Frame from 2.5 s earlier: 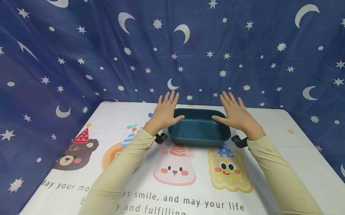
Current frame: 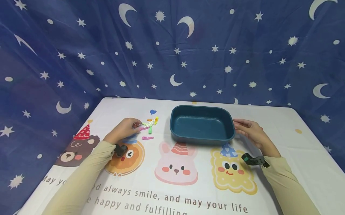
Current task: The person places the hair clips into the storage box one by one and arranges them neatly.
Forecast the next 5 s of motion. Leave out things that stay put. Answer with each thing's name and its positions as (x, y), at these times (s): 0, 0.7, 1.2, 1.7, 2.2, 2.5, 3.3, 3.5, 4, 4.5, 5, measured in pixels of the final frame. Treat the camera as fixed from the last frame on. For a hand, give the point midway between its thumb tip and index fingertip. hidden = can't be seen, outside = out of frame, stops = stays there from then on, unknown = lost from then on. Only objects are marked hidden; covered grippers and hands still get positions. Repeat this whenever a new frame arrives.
pink hair clip: (144, 128) (144, 128) (144, 128) (144, 129) (143, 131) (143, 131) (145, 124) (150, 121) (164, 114) (177, 108) (189, 108)
left hand: (140, 127) (141, 129) (141, 129) (141, 130) (141, 130) (140, 131) (142, 124) (146, 122) (161, 114) (173, 108) (185, 107)

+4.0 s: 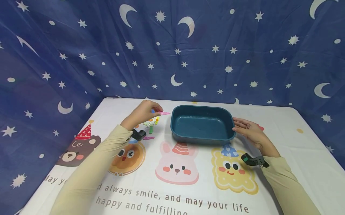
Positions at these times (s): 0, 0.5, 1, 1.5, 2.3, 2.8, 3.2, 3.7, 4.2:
pink hair clip: (165, 113) (178, 108) (189, 108) (200, 108) (208, 113) (213, 117) (214, 121) (213, 122) (209, 122)
left hand: (161, 114) (174, 108) (186, 107) (197, 108) (205, 112) (210, 116) (211, 119) (209, 120) (206, 121)

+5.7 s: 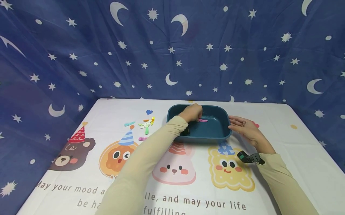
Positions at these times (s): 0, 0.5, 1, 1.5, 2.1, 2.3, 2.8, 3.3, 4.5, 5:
left hand: (199, 120) (199, 120) (197, 118) (195, 114) (196, 110) (195, 109) (188, 106) (176, 105) (148, 121) (144, 131)

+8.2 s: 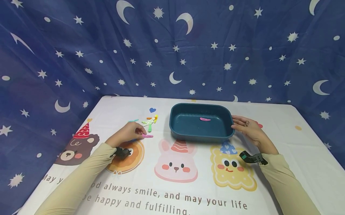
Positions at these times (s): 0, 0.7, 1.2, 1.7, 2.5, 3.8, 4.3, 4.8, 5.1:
pink hair clip: (147, 136) (146, 136) (146, 136) (146, 136) (148, 130) (172, 108) (192, 107) (205, 109) (210, 111)
left hand: (144, 136) (144, 136) (144, 136) (144, 136) (145, 131) (169, 109) (189, 107) (202, 109) (207, 111)

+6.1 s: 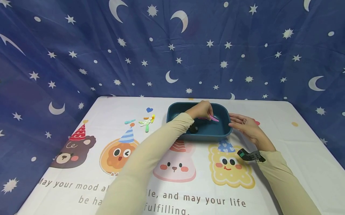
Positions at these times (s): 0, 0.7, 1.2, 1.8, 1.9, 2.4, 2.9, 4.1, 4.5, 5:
pink hair clip: (203, 118) (203, 118) (203, 118) (203, 118) (203, 118) (203, 118) (206, 119) (210, 119) stops
left hand: (211, 118) (209, 123) (208, 123) (203, 119) (203, 118) (200, 118) (203, 118) (206, 117) (202, 115) (198, 109)

